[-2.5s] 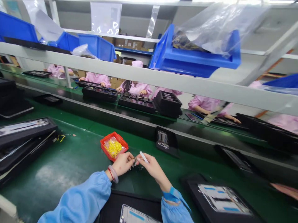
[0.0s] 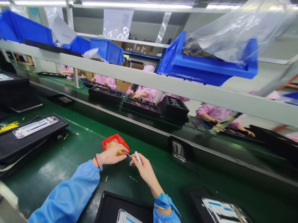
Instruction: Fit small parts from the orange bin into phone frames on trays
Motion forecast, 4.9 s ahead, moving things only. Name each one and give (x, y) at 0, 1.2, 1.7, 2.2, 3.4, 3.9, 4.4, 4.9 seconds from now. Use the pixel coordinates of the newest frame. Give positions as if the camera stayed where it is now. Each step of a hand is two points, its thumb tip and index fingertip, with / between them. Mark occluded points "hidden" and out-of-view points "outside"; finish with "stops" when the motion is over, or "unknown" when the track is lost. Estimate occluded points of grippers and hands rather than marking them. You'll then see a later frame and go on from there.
silver tweezers: (138, 158) (134, 160) (128, 142) (140, 160) (173, 219) outside outside outside
small thin strip part: (129, 155) (128, 155) (120, 138) (130, 149) outside (144, 217) (144, 216) (145, 220)
left hand: (125, 155)/(127, 154) (123, 152)/(125, 155) (117, 139)/(118, 139) (134, 153)/(130, 152) outside outside outside outside
right hand: (132, 156)/(130, 158) (134, 160)/(130, 159) (122, 143)/(121, 144) (131, 156)/(130, 156) (176, 209)/(167, 219) outside outside outside

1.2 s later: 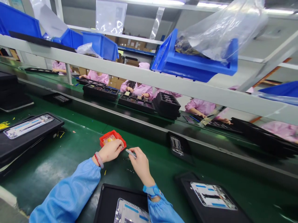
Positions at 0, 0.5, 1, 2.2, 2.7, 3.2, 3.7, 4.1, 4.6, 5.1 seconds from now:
silver tweezers: (131, 154) (125, 138) (137, 153) (167, 202) (168, 211) (169, 214) (169, 220) (169, 222) (167, 222) (167, 214)
small thin strip part: (125, 149) (117, 134) (127, 143) (145, 209) (142, 203) (142, 203) (142, 206) (143, 207) (141, 210) (142, 208)
left hand: (120, 147)/(122, 149) (115, 135)/(115, 135) (131, 147)/(127, 146) (139, 215)/(143, 222) (140, 211)/(143, 219) (140, 211)/(143, 219) (142, 214)/(143, 222) (144, 220)/(145, 222) outside outside/(145, 222)
right hand: (131, 154)/(127, 153) (119, 138)/(118, 139) (129, 150)/(128, 150) (169, 193)/(162, 202) (159, 212)/(160, 212) (159, 213)/(161, 216) (158, 219)/(160, 222) (157, 220)/(157, 221) (156, 221)/(155, 217) (158, 217)/(157, 209)

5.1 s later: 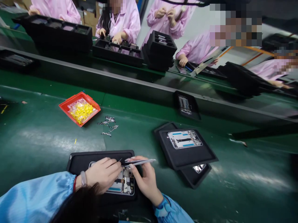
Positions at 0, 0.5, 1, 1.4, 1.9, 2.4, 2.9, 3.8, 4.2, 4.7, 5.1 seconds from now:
silver tweezers: (141, 162) (141, 161) (140, 162) (139, 163) (136, 165) (135, 167) (135, 167) (136, 168) (136, 172) (135, 169) (135, 165)
left hand: (117, 172)/(121, 169) (116, 174)/(122, 169) (113, 164)/(116, 166) (113, 163)/(116, 168) (112, 164)/(115, 169) (111, 163)/(115, 169) (110, 171)/(115, 170) (107, 171)/(115, 171) (109, 169)/(113, 172) (111, 169)/(112, 170) (112, 164)/(113, 164)
right hand: (132, 165)/(132, 161) (133, 164)/(132, 160) (130, 165)/(131, 161) (129, 165)/(130, 162) (127, 166)/(127, 164) (125, 167)/(125, 168) (125, 167)/(125, 167) (126, 169)/(125, 168) (126, 171)/(124, 169) (125, 169)/(122, 166) (128, 165)/(127, 162)

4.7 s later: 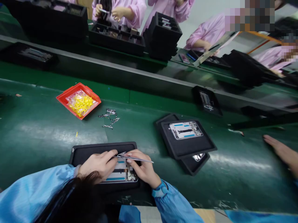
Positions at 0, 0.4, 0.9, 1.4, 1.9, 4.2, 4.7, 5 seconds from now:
black tray with phone frame: (106, 169) (106, 169) (106, 169) (106, 169) (106, 169) (108, 164) (96, 161) (98, 131)
silver tweezers: (138, 159) (138, 155) (153, 145) (142, 157) (141, 159) hidden hidden hidden
left hand: (114, 161)/(115, 161) (114, 156)/(115, 155) (110, 155)/(118, 156) (114, 154)/(118, 155) (113, 154)/(118, 156) (114, 156)/(122, 153) (118, 142)/(122, 140) (117, 112)/(123, 111)
right hand: (128, 159)/(125, 157) (130, 156)/(129, 153) (146, 146)/(148, 141) (133, 157)/(134, 156) (131, 158)/(131, 158) unknown

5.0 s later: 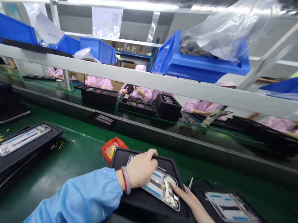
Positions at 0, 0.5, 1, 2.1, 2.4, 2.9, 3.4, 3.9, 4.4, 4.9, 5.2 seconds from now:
black tray with phone frame: (148, 185) (169, 152) (188, 159) stops
black tray with phone frame: (102, 120) (108, 118) (106, 122) outside outside stops
silver tweezers: hidden (181, 169) (150, 183) (165, 174) (159, 172) (152, 170) (149, 171) (152, 174) (152, 175) (153, 171) (147, 176)
small thin strip part: hidden hidden hidden hidden (147, 174) (142, 171) (140, 169) (142, 171) (141, 170) (138, 168) (140, 170)
left hand: (149, 168)/(153, 167) (106, 123)/(109, 121) (105, 127)/(107, 129) outside (143, 181)/(142, 179) (137, 171)/(138, 174) (135, 169)/(136, 173) (136, 169)/(137, 176) (137, 168)/(138, 174) (135, 163)/(135, 169) (140, 169)/(140, 174)

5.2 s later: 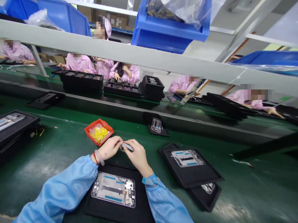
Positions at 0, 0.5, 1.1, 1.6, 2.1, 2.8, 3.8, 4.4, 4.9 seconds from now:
silver tweezers: (128, 147) (125, 140) (112, 124) (112, 125) (116, 126) (127, 137) (143, 167) (141, 172) (142, 174)
small thin strip part: (122, 143) (120, 139) (102, 127) (104, 128) (105, 129) (118, 141) (123, 174) stops
left hand: (121, 142)/(122, 146) (118, 139)/(120, 142) (96, 126)/(98, 127) (99, 129)/(101, 131) (97, 129)/(103, 129) (115, 141)/(116, 141) (118, 178)/(122, 180) stops
right hand: (124, 147)/(121, 144) (123, 143)/(118, 140) (105, 130)/(105, 130) (105, 130)/(106, 131) (108, 131)/(109, 132) (118, 141)/(119, 143) (137, 168)/(135, 170) (132, 174)/(136, 173) (132, 176)/(135, 177)

